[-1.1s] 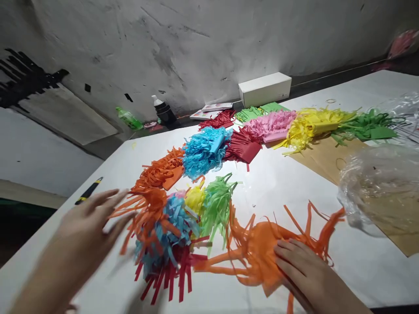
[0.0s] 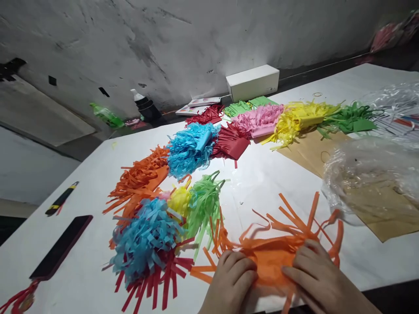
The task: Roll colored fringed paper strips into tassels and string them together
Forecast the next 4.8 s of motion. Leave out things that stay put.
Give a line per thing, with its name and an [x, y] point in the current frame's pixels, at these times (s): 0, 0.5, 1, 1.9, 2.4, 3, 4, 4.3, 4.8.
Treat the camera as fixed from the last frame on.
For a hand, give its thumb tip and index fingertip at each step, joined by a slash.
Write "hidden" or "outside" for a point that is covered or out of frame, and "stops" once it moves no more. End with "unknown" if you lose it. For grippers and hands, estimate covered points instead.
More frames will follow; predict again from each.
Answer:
orange fringed paper tassel: [274, 260] [274, 254] [269, 251] [265, 251] [260, 250] [272, 251] [262, 252] [262, 257] [265, 261]
left hand: [256, 281]/[260, 279] [256, 278]/[261, 279] [263, 284]/[269, 283] [244, 253]/[251, 247] [241, 248]/[248, 242] [251, 263]/[260, 265] [243, 247]/[246, 255] [252, 257]/[259, 262] [246, 267]/[253, 271]

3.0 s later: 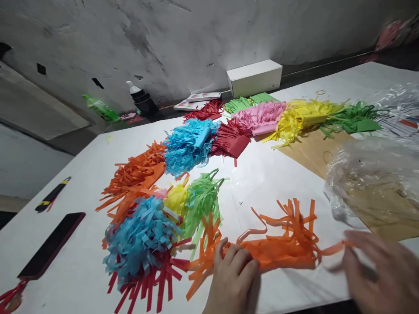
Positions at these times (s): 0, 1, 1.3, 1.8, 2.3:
orange fringed paper tassel: [272, 253] [262, 254] [262, 260] [265, 264] [261, 262]
left hand: [250, 266]/[260, 267] [242, 248]/[245, 257] [252, 260]/[259, 264] [245, 270]/[253, 274] [248, 265]/[257, 267]

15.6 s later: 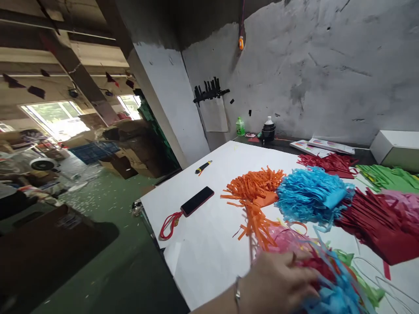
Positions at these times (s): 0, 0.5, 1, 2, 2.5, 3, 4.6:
blue paper tassel: [337, 292] [301, 293] [301, 293] [301, 293] [301, 293] [301, 293] [249, 222]
red paper tassel: [318, 266] [301, 302] outside outside outside outside hidden
pink paper tassel: [288, 242] [279, 234] stops
thin white ribbon: [373, 275] [373, 275] hidden hidden hidden outside outside
left hand: [304, 283]/[315, 272] [235, 226]/[233, 233] outside unknown

